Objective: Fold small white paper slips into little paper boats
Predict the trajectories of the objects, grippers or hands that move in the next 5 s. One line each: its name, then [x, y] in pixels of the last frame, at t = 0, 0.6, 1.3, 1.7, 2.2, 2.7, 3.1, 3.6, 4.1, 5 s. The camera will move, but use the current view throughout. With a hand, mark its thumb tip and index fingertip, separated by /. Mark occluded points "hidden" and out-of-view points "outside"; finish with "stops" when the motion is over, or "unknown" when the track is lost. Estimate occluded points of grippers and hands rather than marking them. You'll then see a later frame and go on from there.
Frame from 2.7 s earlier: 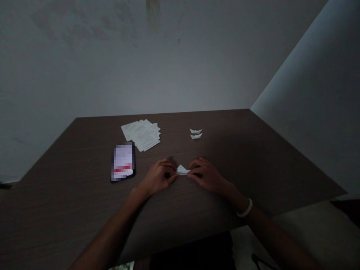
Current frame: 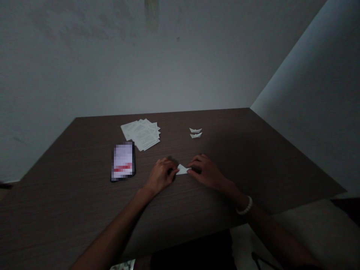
right hand: [189, 171]/[188, 167] [186, 172]/[187, 172] [186, 171]/[188, 173] [188, 170]/[187, 172] [188, 179]/[183, 176] [196, 179]/[188, 174] [195, 177]/[189, 171] [191, 182]/[182, 175] stops

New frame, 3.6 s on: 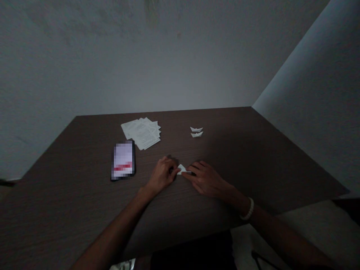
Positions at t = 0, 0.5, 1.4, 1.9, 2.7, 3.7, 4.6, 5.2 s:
left hand: [180, 169]/[176, 172] [180, 169]/[176, 172] [177, 172]/[176, 170] [170, 170]/[175, 171] [177, 171]/[176, 172] [176, 167]/[175, 166] stops
right hand: [191, 181]/[182, 175] [191, 182]/[181, 177] [191, 182]/[182, 177] [191, 181]/[182, 177] [187, 170]/[187, 165] [184, 166]/[185, 160] [186, 181]/[177, 175] [197, 177]/[190, 171]

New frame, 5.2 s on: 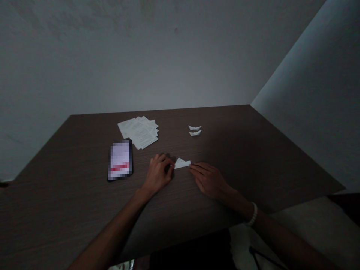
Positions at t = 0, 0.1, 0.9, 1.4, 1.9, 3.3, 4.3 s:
left hand: [172, 166]/[174, 166] [172, 166]/[174, 166] [179, 178]/[187, 168] [175, 174]/[174, 173] [177, 167]/[177, 161] [176, 168]/[177, 167] [178, 172]/[177, 171]
right hand: [196, 177]/[188, 171] [195, 177]/[187, 172] [195, 179]/[185, 172] [195, 178]/[186, 171] [195, 177]/[186, 172] [186, 167]/[184, 167] [186, 174]/[183, 169]

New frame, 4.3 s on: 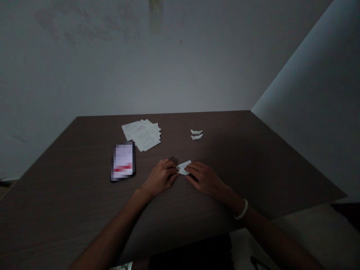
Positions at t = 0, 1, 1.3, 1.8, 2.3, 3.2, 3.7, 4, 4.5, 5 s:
left hand: [179, 175]/[179, 174] [177, 171]/[179, 172] [177, 171]/[178, 172] [171, 167]/[176, 168] [170, 168]/[175, 169] [178, 171]/[175, 166] [175, 169]/[176, 167] [177, 172]/[177, 169] [175, 170]/[175, 170] [180, 175]/[179, 167]
right hand: [187, 177]/[184, 172] [189, 182]/[180, 177] [189, 182]/[178, 176] [189, 182]/[178, 176] [187, 184]/[176, 176] [189, 183]/[179, 177] [189, 183]/[180, 177] [189, 183]/[179, 177] [192, 166]/[188, 164] [190, 161]/[189, 158]

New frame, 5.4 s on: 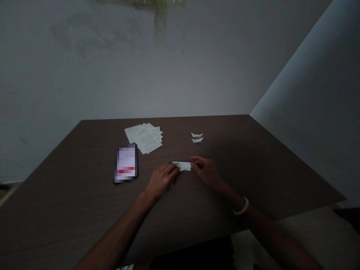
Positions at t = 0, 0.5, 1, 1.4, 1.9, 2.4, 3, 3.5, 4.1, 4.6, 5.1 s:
left hand: [176, 175]/[180, 170] [177, 174]/[180, 173] [183, 179]/[182, 178] [183, 181]/[184, 177] [184, 182]/[186, 177] [185, 185]/[190, 175] [186, 184]/[190, 173] [184, 183]/[189, 175] stops
right hand: [192, 164]/[189, 160] [193, 172]/[189, 172] [193, 173]/[190, 174] [192, 173]/[190, 173] [191, 171]/[190, 171] [190, 171]/[190, 170] [197, 181]/[190, 180] [197, 181]/[191, 181] [197, 182]/[189, 177] [198, 182]/[190, 178] [199, 178]/[191, 175]

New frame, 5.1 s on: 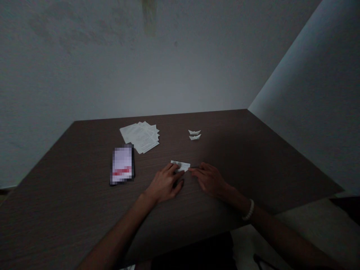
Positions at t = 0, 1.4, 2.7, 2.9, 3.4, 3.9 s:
folded white paper slip: [181, 166] [181, 172] [181, 172] [181, 171] [181, 173] [180, 170]
left hand: [183, 182]/[186, 174] [174, 168]/[175, 171] [176, 171]/[177, 169] [176, 171]/[177, 169] [176, 171]/[176, 171] [177, 170]/[176, 174]
right hand: [197, 176]/[189, 173] [186, 169]/[187, 169] [187, 171]/[189, 171] [187, 170]/[186, 166] [184, 172]/[185, 171] [183, 169]/[183, 170]

